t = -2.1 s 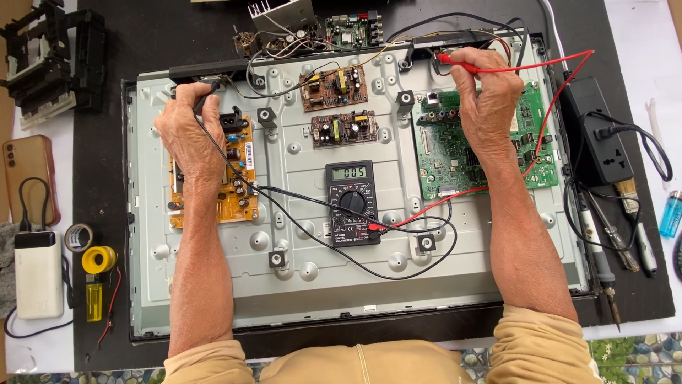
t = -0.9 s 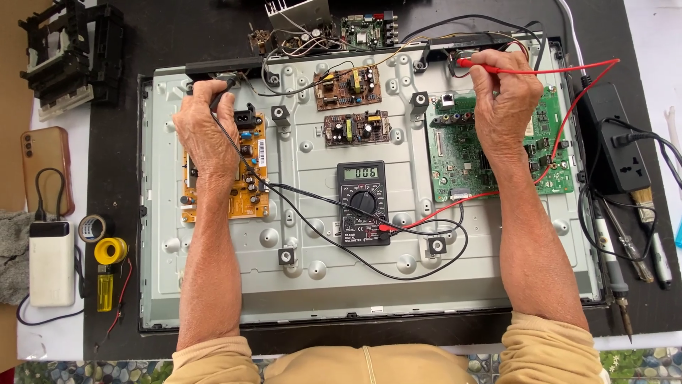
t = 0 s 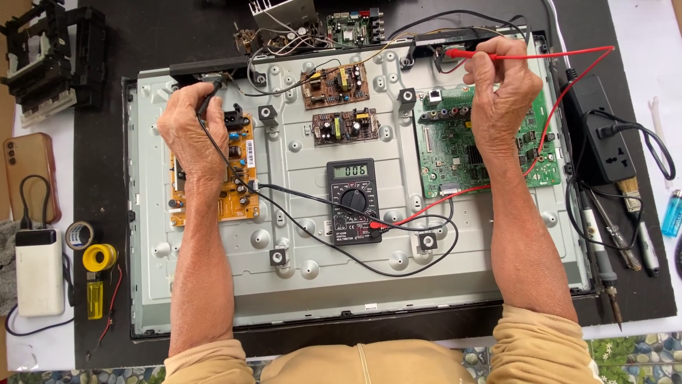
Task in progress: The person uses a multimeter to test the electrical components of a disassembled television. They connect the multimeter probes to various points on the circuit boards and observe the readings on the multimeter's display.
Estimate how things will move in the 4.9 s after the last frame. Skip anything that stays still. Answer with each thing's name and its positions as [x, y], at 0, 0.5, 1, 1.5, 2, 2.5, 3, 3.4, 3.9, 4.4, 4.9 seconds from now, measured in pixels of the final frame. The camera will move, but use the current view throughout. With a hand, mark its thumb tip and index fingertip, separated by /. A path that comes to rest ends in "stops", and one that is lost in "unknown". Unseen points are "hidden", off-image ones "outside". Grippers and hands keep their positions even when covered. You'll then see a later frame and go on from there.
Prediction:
right hand: [485, 51]/[481, 52] [483, 52]/[471, 46] [477, 53]/[469, 47] stops

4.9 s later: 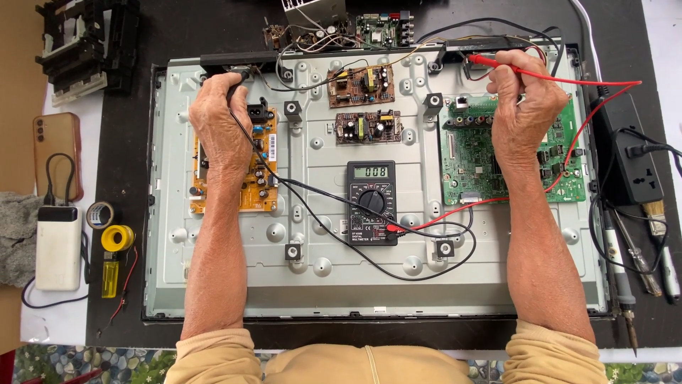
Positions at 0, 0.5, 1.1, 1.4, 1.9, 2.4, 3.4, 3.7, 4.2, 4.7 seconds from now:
right hand: [507, 64]/[497, 57] [506, 65]/[497, 58] [503, 64]/[494, 58] [504, 64]/[493, 58] [507, 64]/[495, 57] [510, 63]/[498, 58] [486, 69]/[481, 61] [497, 67]/[490, 57] stops

